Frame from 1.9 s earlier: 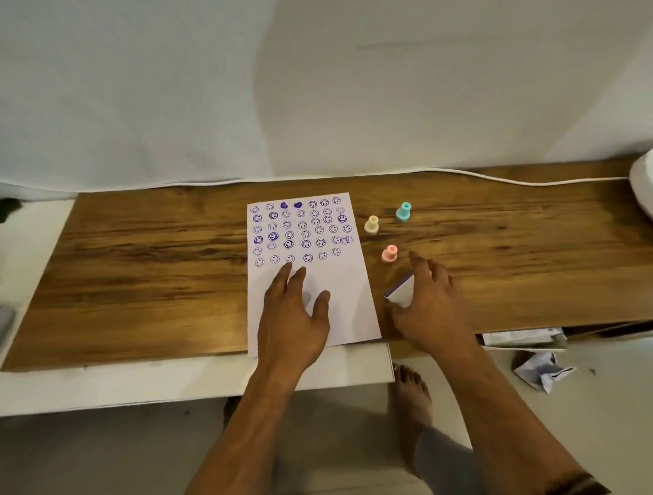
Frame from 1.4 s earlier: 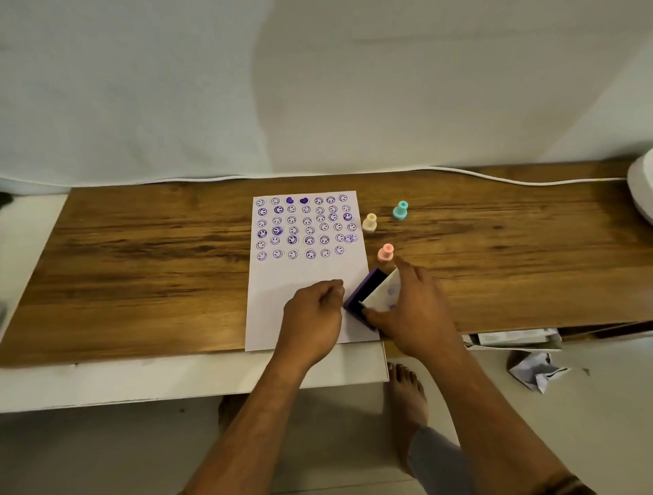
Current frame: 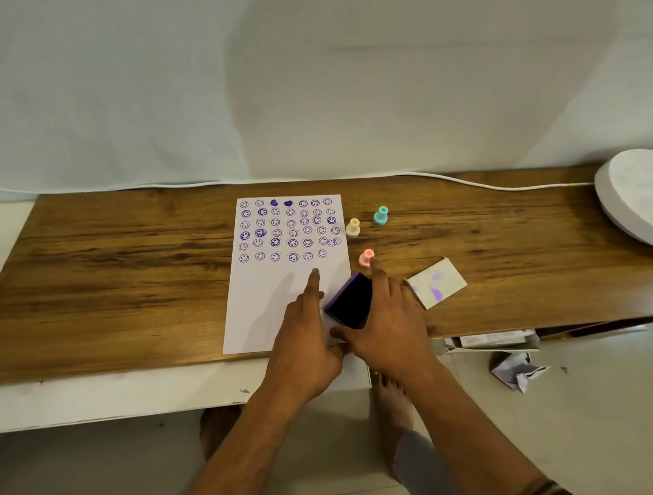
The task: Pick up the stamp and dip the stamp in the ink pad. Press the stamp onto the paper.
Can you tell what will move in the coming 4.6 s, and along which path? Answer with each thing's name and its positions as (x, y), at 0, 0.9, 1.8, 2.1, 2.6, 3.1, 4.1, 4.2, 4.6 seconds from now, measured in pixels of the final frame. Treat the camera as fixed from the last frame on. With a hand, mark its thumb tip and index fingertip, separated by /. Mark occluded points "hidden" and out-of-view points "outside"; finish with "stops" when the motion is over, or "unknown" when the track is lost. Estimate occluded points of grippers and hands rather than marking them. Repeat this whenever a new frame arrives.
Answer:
purple ink pad: (353, 302) (398, 281) (386, 284) stops
pink stamp: (366, 257) (366, 257) (340, 284) (338, 283) (382, 269) (392, 281) (347, 248) (329, 247) (328, 251)
small pink stamp cap: hidden hidden (328, 288) (326, 286) (312, 285) (304, 291) (299, 290) stops
left hand: (354, 339)/(317, 271) (333, 323)/(314, 280) (330, 303)/(322, 273) (327, 297)/(323, 276) (311, 292)/(312, 283) (304, 298)/(300, 286) (299, 295)/(297, 287) stops
right hand: (327, 329)/(371, 263) (367, 282)/(392, 251) (341, 285)/(342, 270) (340, 287)/(340, 271) (381, 274)/(383, 257) (396, 289)/(399, 270) (349, 252)/(348, 239) (338, 250)/(331, 235) (337, 251)/(330, 238)

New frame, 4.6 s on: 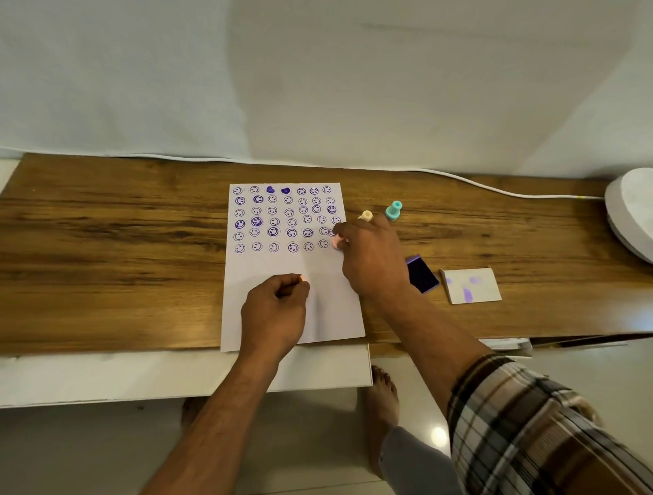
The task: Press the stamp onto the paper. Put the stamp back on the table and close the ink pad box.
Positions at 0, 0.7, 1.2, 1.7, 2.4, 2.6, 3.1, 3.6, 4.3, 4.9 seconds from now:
purple ink pad: (419, 275) (419, 275) (419, 275) (419, 275) (419, 275) (419, 275) (419, 275) (419, 275) (419, 275) (405, 269)
ink-stained white ink pad lid: (471, 286) (471, 286) (471, 286) (471, 286) (471, 286) (471, 286) (471, 286) (464, 282) (413, 279) (392, 280)
pink stamp: (338, 242) (337, 241) (363, 240) (354, 278) (349, 286) (359, 262) (374, 253) stops
small pink stamp cap: (303, 279) (304, 278) (311, 272) (337, 280) (336, 289) hidden hidden hidden hidden hidden
left hand: (302, 284)/(302, 277) (302, 280)/(300, 275) (309, 279)/(310, 270) (334, 287)/(338, 273) (336, 294)/(339, 280) (332, 286)/(329, 266) (323, 286)/(322, 265) (297, 279)/(304, 259) (293, 279)/(303, 258) (325, 283)/(340, 283)
right hand: (347, 243)/(340, 228) (349, 240)/(341, 233) (363, 243)/(366, 228) (355, 284)/(357, 265) (346, 289)/(352, 274) (360, 264)/(363, 248) (375, 253)/(384, 236) (445, 292)/(487, 255) (386, 303)/(430, 239) (357, 304)/(397, 239)

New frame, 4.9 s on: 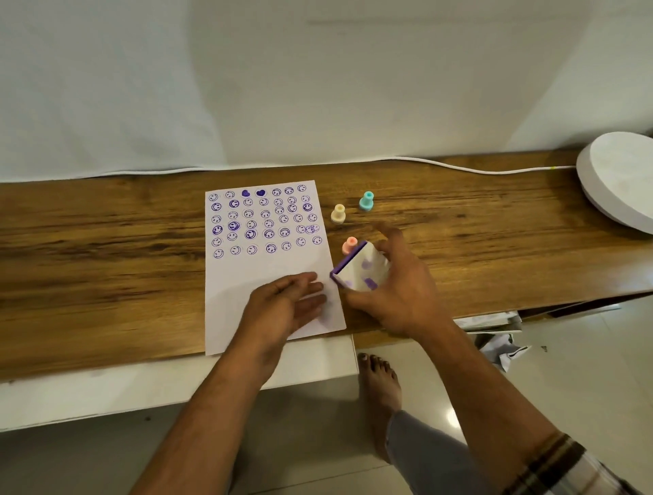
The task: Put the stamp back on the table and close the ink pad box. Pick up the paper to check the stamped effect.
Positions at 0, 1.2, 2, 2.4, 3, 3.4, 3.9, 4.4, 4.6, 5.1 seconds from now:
white paper with purple stamp marks: (269, 263) (269, 263) (269, 263) (270, 260) (260, 243) (261, 231) (265, 230) (265, 230) (265, 229) (267, 238)
purple ink pad: (349, 259) (381, 252) (376, 249) stops
ink-stained white ink pad lid: (363, 269) (396, 258) (396, 264) stops
left hand: (300, 280)/(315, 278) (282, 272)/(295, 267) (244, 285)/(210, 269) (254, 266)/(219, 245) (216, 284)/(214, 272) (220, 278)/(218, 267) (219, 273)/(216, 262) (219, 271)/(214, 260) (219, 272)/(214, 260) (221, 273)/(203, 258)
right hand: (332, 297)/(365, 229) (375, 284)/(402, 226) (310, 290)/(317, 262) (303, 295)/(312, 265) (309, 277)/(321, 254) (323, 260)/(329, 257) stops

